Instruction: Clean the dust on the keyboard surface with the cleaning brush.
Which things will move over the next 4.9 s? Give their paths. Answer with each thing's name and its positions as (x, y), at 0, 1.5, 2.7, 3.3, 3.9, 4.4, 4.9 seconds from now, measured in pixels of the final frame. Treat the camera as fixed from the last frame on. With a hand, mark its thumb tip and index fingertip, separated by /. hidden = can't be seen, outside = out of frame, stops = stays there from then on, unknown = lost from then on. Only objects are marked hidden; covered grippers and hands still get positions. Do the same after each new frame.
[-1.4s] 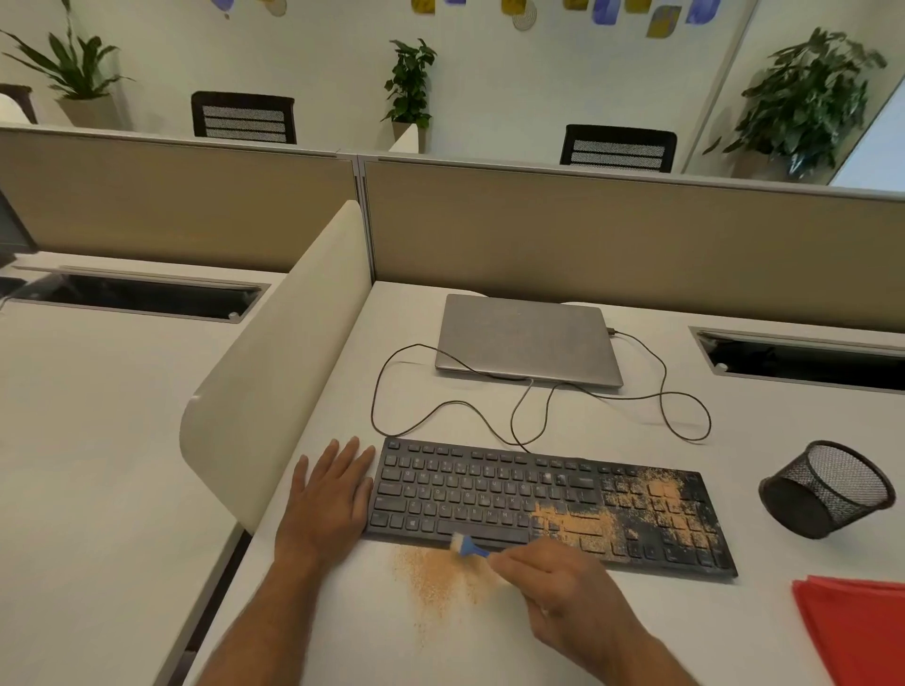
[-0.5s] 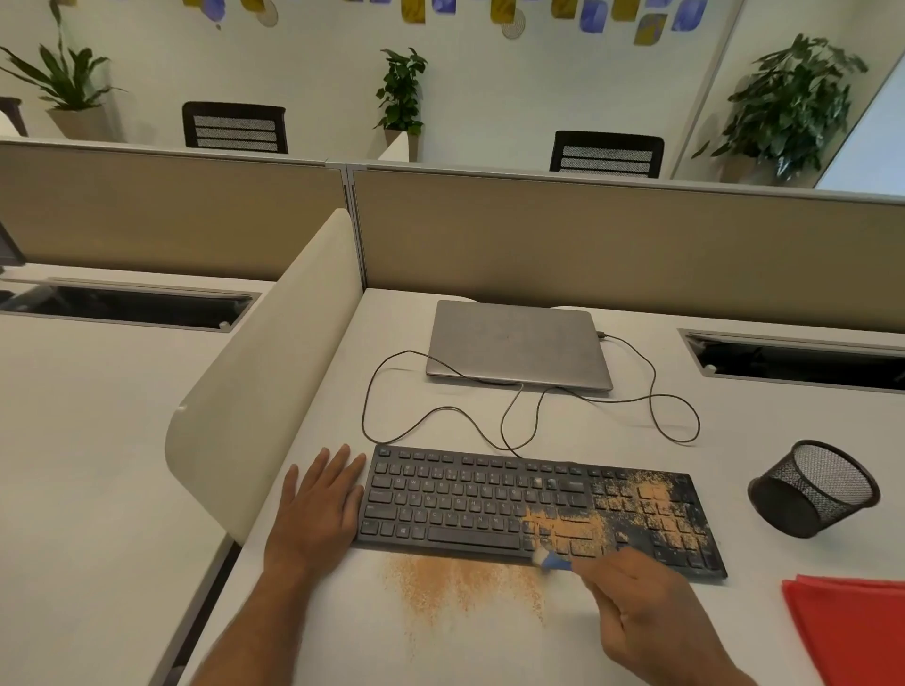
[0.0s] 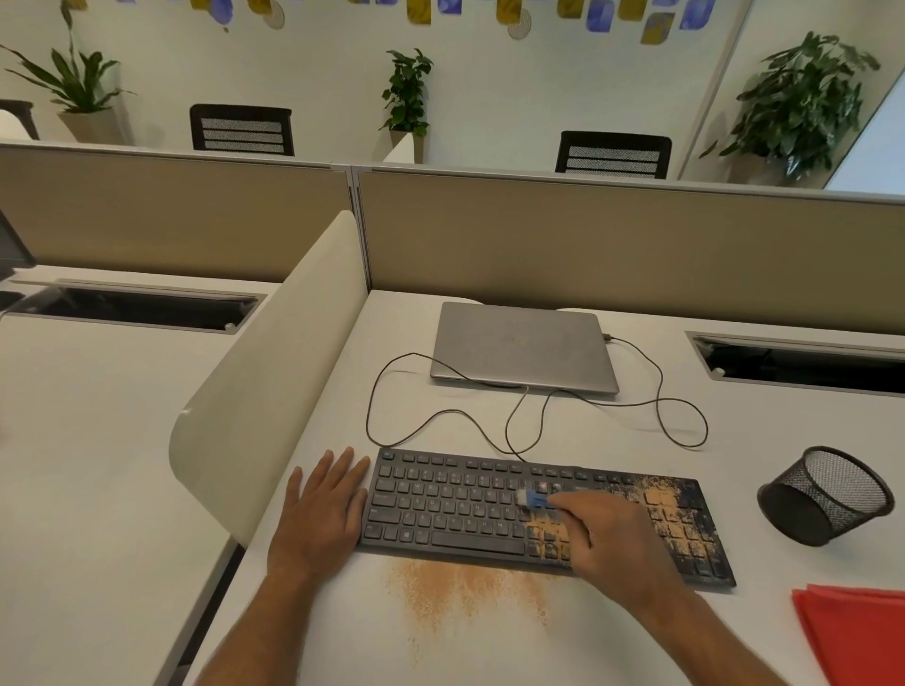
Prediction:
small blue cleaning brush: (539, 499) (532, 535) (536, 519) (546, 506) (546, 507) (548, 522) (545, 521)
right hand: (564, 534)/(544, 510) (555, 519)/(535, 514) (563, 526)/(548, 522) (570, 522)/(552, 517) (568, 517)/(549, 511) (567, 515)/(554, 516) (569, 532)/(551, 528)

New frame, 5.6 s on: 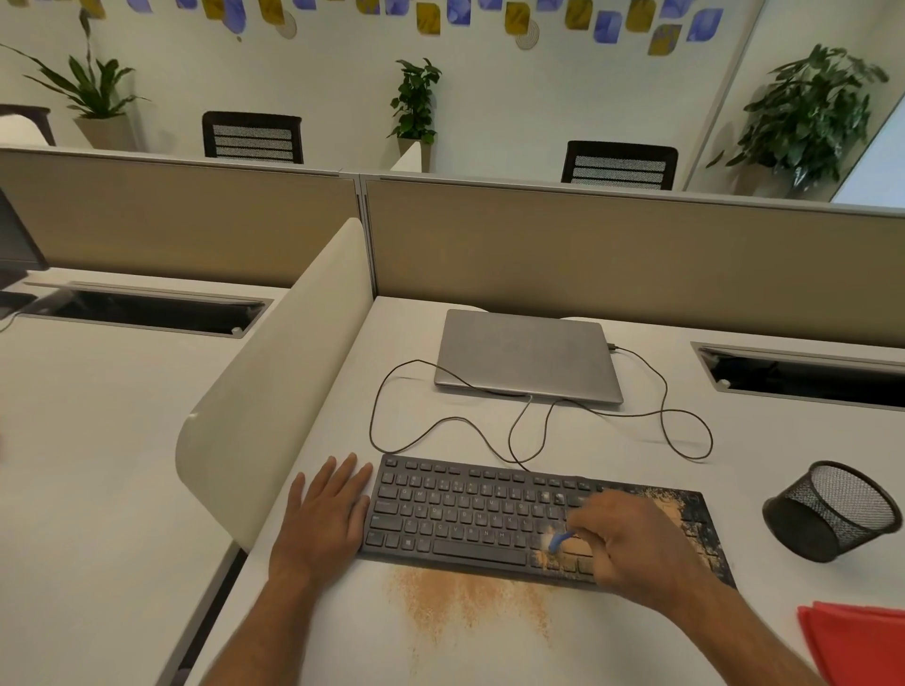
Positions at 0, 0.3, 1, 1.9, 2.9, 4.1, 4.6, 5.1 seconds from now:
small blue cleaning brush: (561, 539) (560, 544) (543, 531) (551, 542) (550, 544) (560, 529) (557, 516) (565, 526)
right hand: (579, 540)/(566, 540) (579, 546)/(569, 548) (570, 547)/(551, 540) (583, 553)/(563, 544) (574, 565)/(565, 566) (553, 527)/(551, 534) (557, 505)/(556, 517) (572, 514)/(569, 527)

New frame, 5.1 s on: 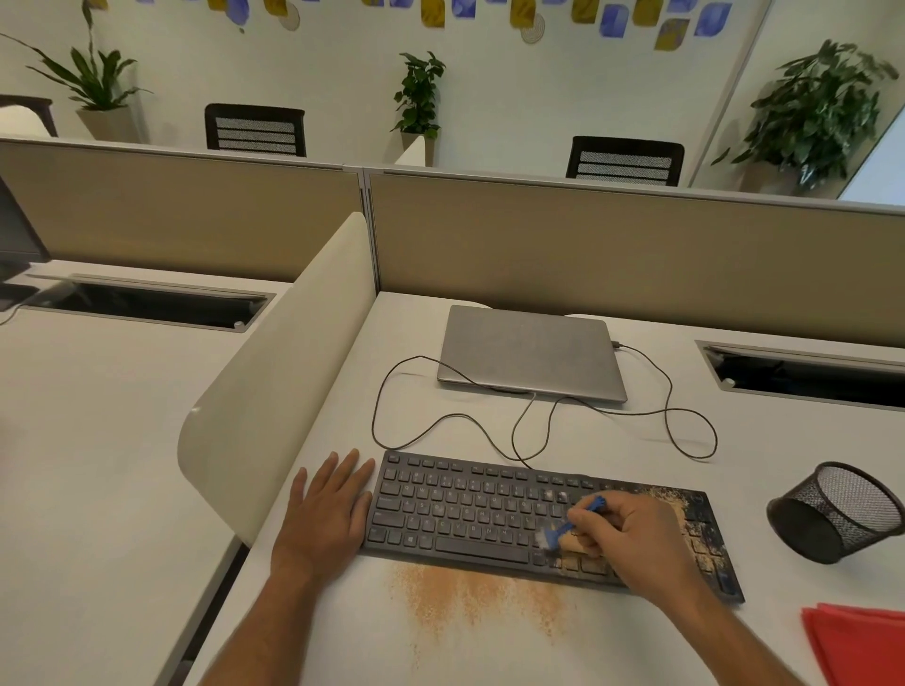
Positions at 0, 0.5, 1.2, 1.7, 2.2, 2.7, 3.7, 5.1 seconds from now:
small blue cleaning brush: (568, 525) (569, 544) (575, 520) (588, 533) (587, 548) (594, 559) (591, 511) (576, 518)
right hand: (576, 513)/(573, 525) (579, 520)/(576, 526) (590, 501)/(585, 505) (603, 517)/(600, 520) (607, 538)/(603, 538) (611, 553)/(607, 552) (609, 503)/(606, 506) (597, 504)/(594, 507)

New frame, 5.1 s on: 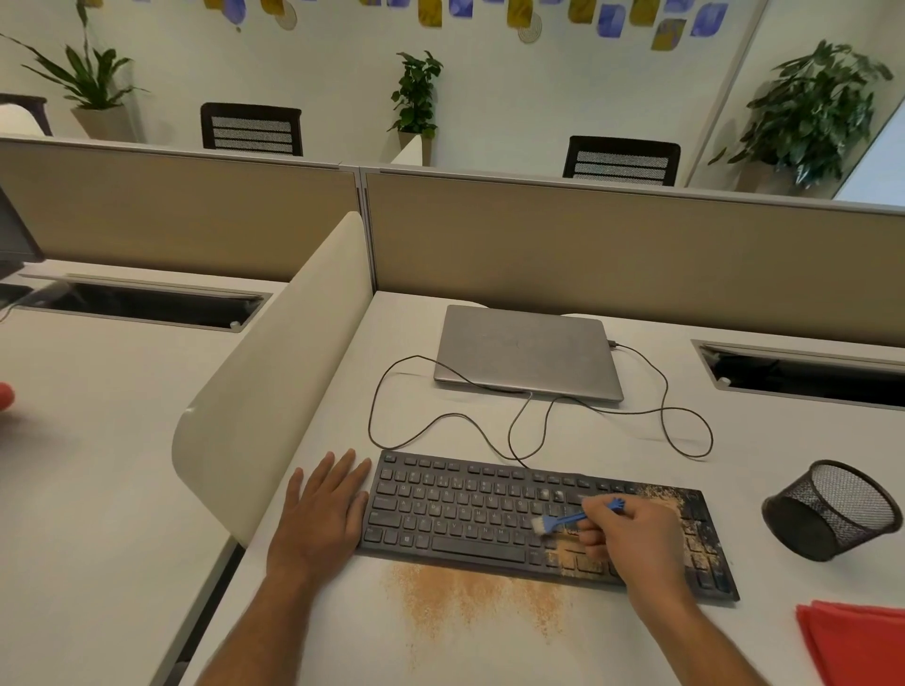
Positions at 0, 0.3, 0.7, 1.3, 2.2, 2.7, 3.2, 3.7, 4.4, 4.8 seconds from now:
small blue cleaning brush: (573, 518) (583, 517) (604, 511) (591, 526) (584, 529) (582, 524) (581, 518) (575, 540) (580, 562) (579, 565)
right hand: (594, 504)/(590, 507) (603, 501)/(599, 503) (617, 494)/(611, 499) (593, 513)/(587, 511) (591, 525)/(585, 524) (594, 522)/(584, 520) (586, 520)/(579, 519) (577, 541)/(571, 538) (587, 558)/(580, 552) (589, 568)/(580, 556)

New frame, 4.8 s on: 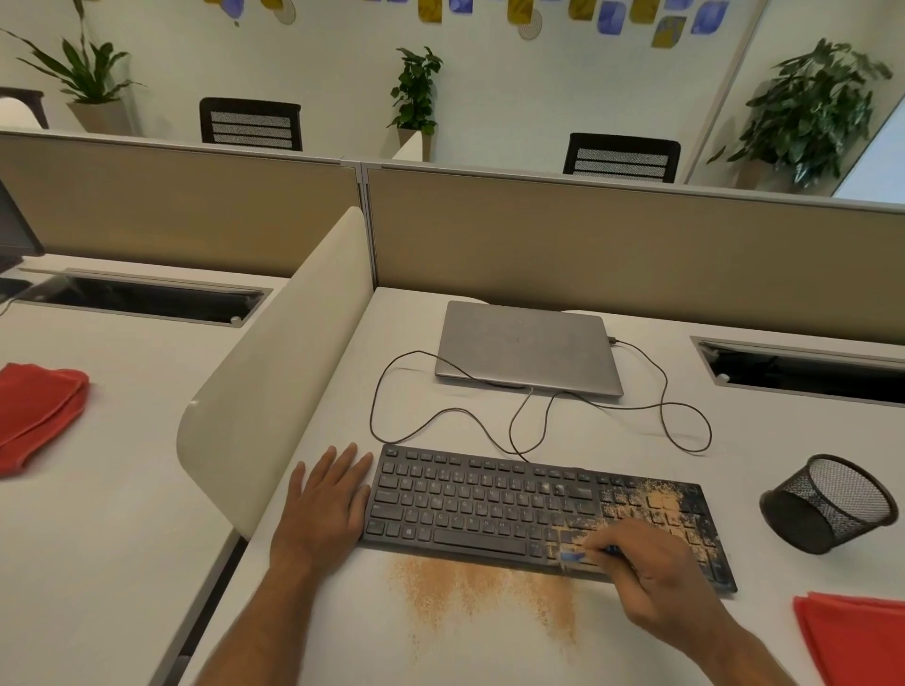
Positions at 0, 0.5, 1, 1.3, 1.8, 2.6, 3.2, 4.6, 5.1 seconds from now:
small blue cleaning brush: (580, 556) (571, 552) (582, 532) (577, 537) (571, 515) (577, 514) (595, 518) (578, 517) (581, 531)
right hand: (590, 558)/(581, 546) (577, 554)/(570, 546) (587, 530)/(583, 533) (582, 539)/(580, 538) (576, 525)/(572, 524) (586, 523)/(582, 524) (601, 522)/(596, 521) (584, 520)/(579, 521) (580, 536)/(578, 543)

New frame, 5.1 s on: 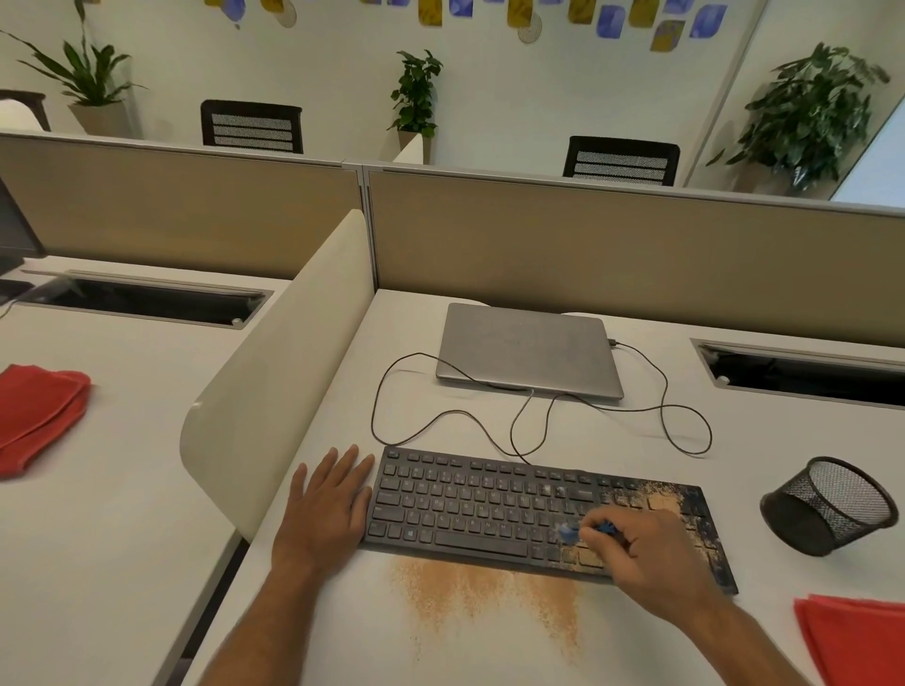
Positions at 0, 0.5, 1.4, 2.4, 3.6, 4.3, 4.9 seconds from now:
small blue cleaning brush: (583, 533) (583, 549) (586, 561) (583, 538) (590, 531) (565, 510) (604, 512)
right hand: (581, 538)/(579, 545) (584, 542)/(584, 553) (598, 568)/(591, 569) (594, 546)/(592, 556) (592, 520)/(584, 530) (579, 511)/(565, 511) (612, 502)/(602, 506)

